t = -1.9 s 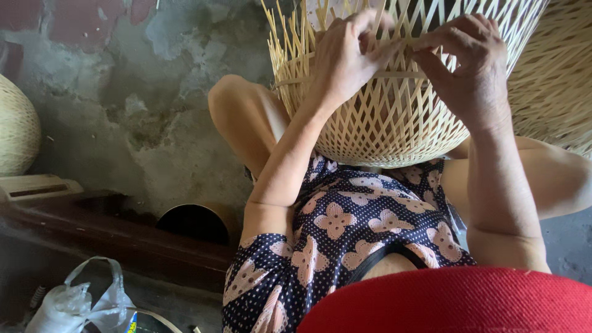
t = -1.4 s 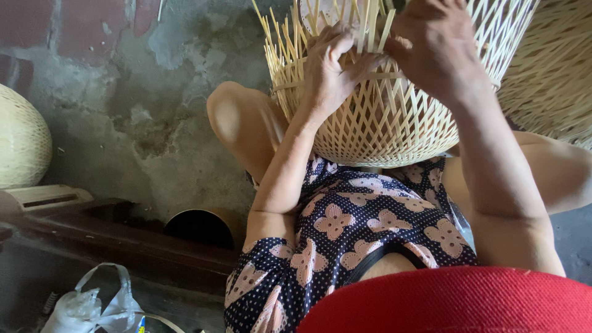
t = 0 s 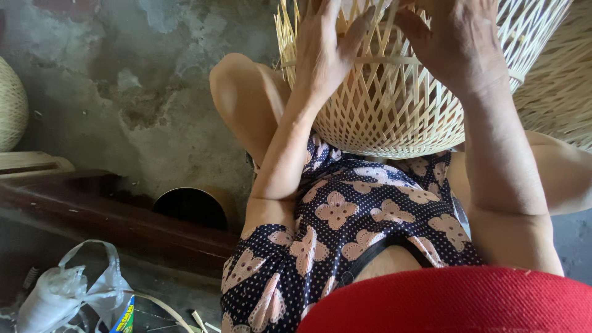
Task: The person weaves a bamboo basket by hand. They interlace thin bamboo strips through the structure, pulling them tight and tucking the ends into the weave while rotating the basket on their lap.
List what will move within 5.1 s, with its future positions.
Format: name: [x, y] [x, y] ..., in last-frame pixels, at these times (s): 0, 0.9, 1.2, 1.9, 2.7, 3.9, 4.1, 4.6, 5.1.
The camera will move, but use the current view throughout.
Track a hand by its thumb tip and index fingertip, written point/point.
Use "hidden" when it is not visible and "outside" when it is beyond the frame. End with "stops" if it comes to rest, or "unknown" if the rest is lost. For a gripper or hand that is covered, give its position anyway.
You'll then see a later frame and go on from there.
left hand: [371, 18]/outside [382, 32]/outside [385, 25]/[380, 7] [393, 40]/outside [380, 25]/outside [358, 121]/[350, 76] [364, 123]/[353, 76] [372, 123]/[352, 70] [376, 121]/[352, 64]
right hand: [407, 26]/outside [426, 3]/[432, 9] [403, 34]/[409, 19] [391, 28]/[402, 8] unknown

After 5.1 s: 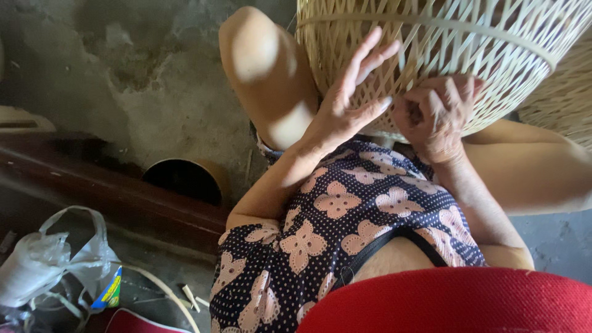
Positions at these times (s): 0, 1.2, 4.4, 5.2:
left hand: [390, 106]/[370, 39] [386, 122]/[363, 52] [375, 110]/[366, 57] [394, 87]/[388, 31]

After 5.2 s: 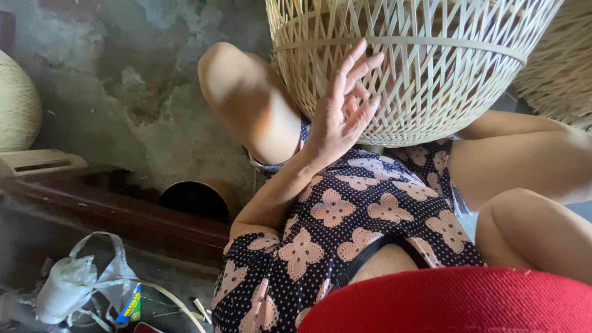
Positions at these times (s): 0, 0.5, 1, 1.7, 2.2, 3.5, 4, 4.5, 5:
open-weave bamboo basket with a band and loose strip ends: [400, 59] [381, 66] [381, 66] [372, 71] [385, 63] [403, 56] [398, 58] [390, 60] [386, 60]
left hand: [374, 95]/[356, 48] [259, 47]/[241, 30] [262, 31]/[266, 32] [245, 23]/[241, 16] [395, 36]/[394, 10] [426, 35]/[425, 25] [418, 33]/[423, 5] [405, 21]/[403, 9] [394, 25]/outside
right hand: [511, 98]/[572, 73] [485, 90]/[560, 55] [507, 69]/[534, 31] [489, 66]/[468, 49] [509, 40]/[522, 30] [444, 8]/outside [451, 21]/[454, 13] [445, 19]/[454, 2] [420, 9]/[424, 2]

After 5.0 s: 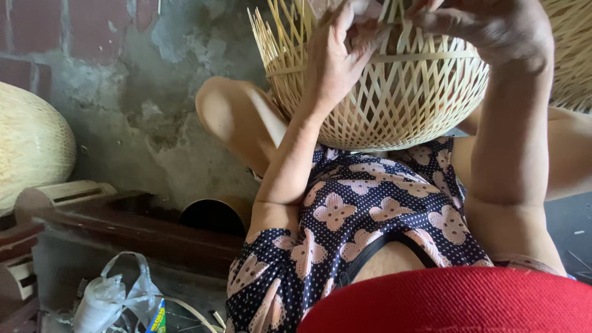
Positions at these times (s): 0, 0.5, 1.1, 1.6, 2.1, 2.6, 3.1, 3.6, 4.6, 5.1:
open-weave bamboo basket with a band and loose strip ends: [375, 67] [382, 65] [383, 68] [382, 68] [383, 63] [384, 64] [391, 64] [332, 102] [343, 66] [379, 64]
left hand: [378, 31]/[368, 1] [373, 23]/[365, 7] [365, 23]/[360, 12] [381, 38]/[373, 28] [372, 34]/[362, 21] [369, 26]/[363, 27] [348, 17]/outside [272, 116]/[267, 110] [310, 23]/[303, 23] [264, 36]/[248, 26]
right hand: [402, 13]/[404, 4] [397, 92]/[405, 95] [407, 96]/[409, 102] [406, 44]/[405, 37] [391, 31]/[400, 21] [377, 28]/[377, 21] [384, 33]/[390, 20] [284, 107]/[280, 96] [354, 85]/[360, 61] [454, 65]/[496, 31]

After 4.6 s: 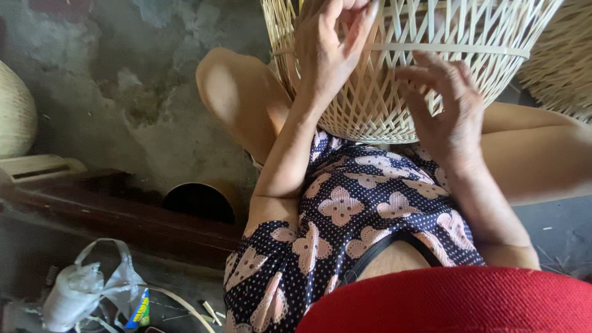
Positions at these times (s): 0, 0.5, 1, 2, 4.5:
open-weave bamboo basket with a band and loose strip ends: [398, 59] [425, 65] [422, 56] [417, 71] [426, 70]
left hand: [372, 5]/[364, 3] [306, 10]/outside [298, 32]/[307, 30] [288, 35]/[281, 22] [400, 116]/[404, 93]
right hand: [405, 82]/[424, 57] [502, 82]/[559, 55] [518, 75]/outside [549, 87]/[537, 49] unknown

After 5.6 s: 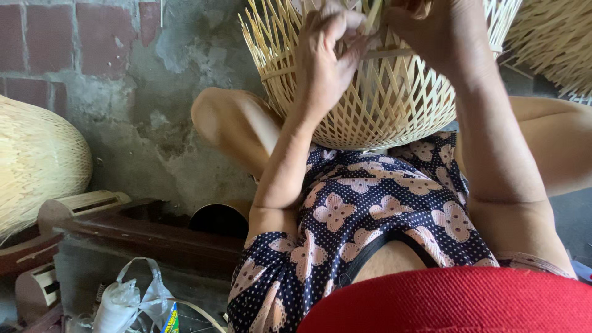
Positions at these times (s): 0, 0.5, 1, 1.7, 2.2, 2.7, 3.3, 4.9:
left hand: [372, 30]/[364, 24] [376, 35]/[372, 35] [372, 37]/[365, 29] [362, 36]/[352, 20] [350, 29]/outside [360, 49]/[348, 48] [356, 33]/[342, 16] [339, 21]/[332, 7]

